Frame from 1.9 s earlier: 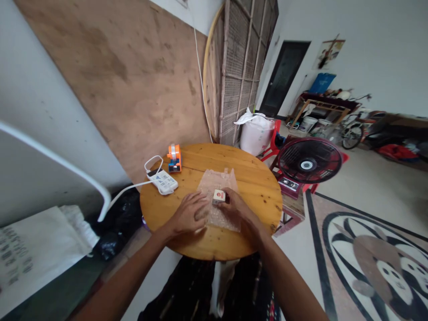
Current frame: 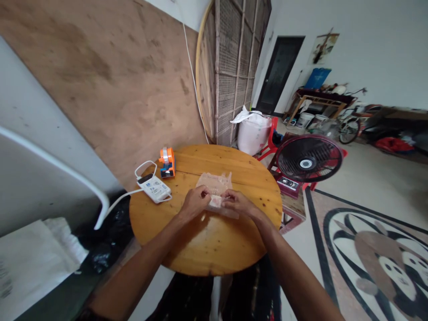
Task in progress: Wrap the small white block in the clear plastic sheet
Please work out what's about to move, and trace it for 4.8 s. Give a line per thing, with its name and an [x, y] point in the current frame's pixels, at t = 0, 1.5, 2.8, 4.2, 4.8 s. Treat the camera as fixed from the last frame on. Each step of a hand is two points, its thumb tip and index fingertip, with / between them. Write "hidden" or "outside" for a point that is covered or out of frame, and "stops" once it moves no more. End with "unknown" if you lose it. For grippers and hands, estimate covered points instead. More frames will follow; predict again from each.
left hand: [207, 196]/[210, 197] [211, 202]/[211, 205] [205, 214]/[207, 216] [210, 199]/[211, 201] [196, 199]/[198, 199]
right hand: [222, 205]/[223, 200] [228, 197]/[226, 201] [216, 209]/[216, 203] [231, 205]/[229, 197] [218, 208]/[217, 210]

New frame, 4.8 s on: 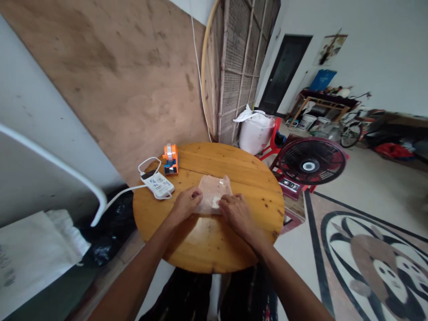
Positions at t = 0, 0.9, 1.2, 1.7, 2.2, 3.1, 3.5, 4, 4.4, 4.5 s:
small white block with red mark: [216, 203] [214, 206] hidden hidden hidden [223, 203] [223, 205] [226, 205] hidden hidden
clear plastic sheet: [213, 193] [213, 196] [214, 195] [219, 192] [222, 193] [226, 198] [227, 197] [228, 195] [224, 193] [222, 191]
right hand: [222, 207]/[221, 209] [221, 208]/[219, 206] [220, 207]/[216, 206] [222, 206]/[220, 195] [226, 207]/[222, 192] [222, 188]/[226, 198] [238, 197]/[246, 209] [234, 200]/[238, 198] [228, 197]/[236, 186] [224, 196]/[232, 185]

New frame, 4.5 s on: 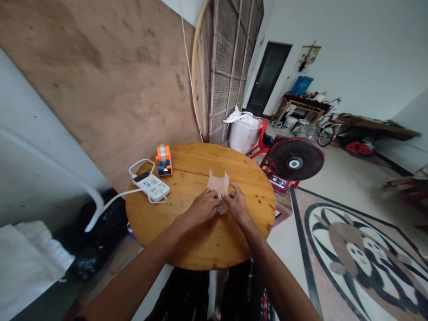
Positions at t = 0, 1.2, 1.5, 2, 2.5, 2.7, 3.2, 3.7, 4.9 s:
clear plastic sheet: [219, 190] [218, 190] [218, 193] [218, 198] [217, 197] [217, 198] [217, 196] [216, 195] [219, 199]
left hand: [217, 206]/[220, 209] [212, 202]/[212, 197] [214, 208]/[213, 204] [212, 187]/[209, 192] [208, 186]/[208, 189] [213, 180]/[210, 189] [217, 185]/[218, 188] [220, 190]/[223, 196] [217, 192]/[216, 198]
right hand: [222, 194]/[228, 183] [221, 203]/[220, 189] [223, 207]/[223, 193] [223, 212]/[225, 196] [224, 214]/[226, 198] [223, 216]/[226, 200] [222, 210]/[222, 197] [218, 197]/[223, 195] [225, 192]/[223, 195]

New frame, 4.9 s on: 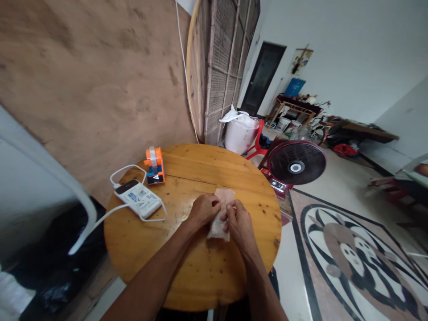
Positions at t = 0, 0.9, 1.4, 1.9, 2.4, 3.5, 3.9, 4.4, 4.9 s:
left hand: [219, 204]/[218, 211] [220, 203]/[217, 206] [211, 201]/[213, 198] [216, 226]/[221, 232] [219, 224]/[222, 220] [219, 223]/[224, 221] [217, 223]/[221, 221] [221, 224]/[222, 223] [219, 223]/[225, 219]
right hand: [229, 206]/[226, 209] [224, 211]/[219, 204] [223, 215]/[218, 215] [226, 212]/[222, 221] [226, 212]/[219, 213] [222, 197]/[222, 197] [222, 202]/[223, 204] [221, 197]/[220, 199] [221, 198]/[221, 198]

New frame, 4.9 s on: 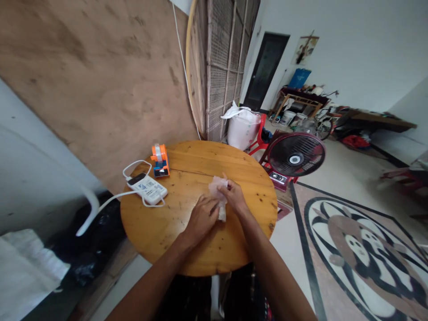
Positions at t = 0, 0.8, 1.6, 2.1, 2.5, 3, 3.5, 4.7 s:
clear plastic sheet: [219, 194] [221, 208] [217, 217] [218, 216] [221, 216] [221, 211] stops
left hand: [217, 207]/[223, 205] [216, 208]/[218, 199] [210, 223]/[216, 210] [212, 220]/[221, 210] [215, 221]/[220, 211] [219, 209]/[222, 204] [223, 212]/[224, 201] [224, 211]/[226, 202]
right hand: [219, 187]/[219, 188] [222, 209]/[222, 209] [225, 222]/[219, 214] [227, 222]/[218, 216] [226, 219]/[221, 213] [221, 215]/[220, 207] [226, 211]/[224, 203] [224, 212]/[229, 197]

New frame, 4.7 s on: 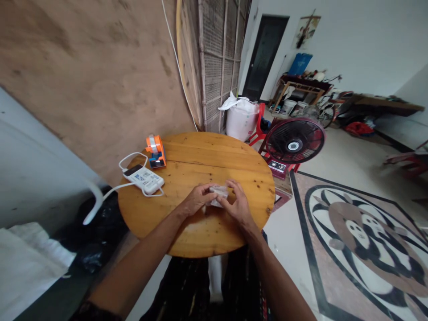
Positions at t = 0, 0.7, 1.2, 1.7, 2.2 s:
right hand: [220, 197]/[225, 182] [225, 182]/[224, 185] [219, 192]/[215, 195] [218, 207]/[213, 198] [218, 205]/[225, 185]

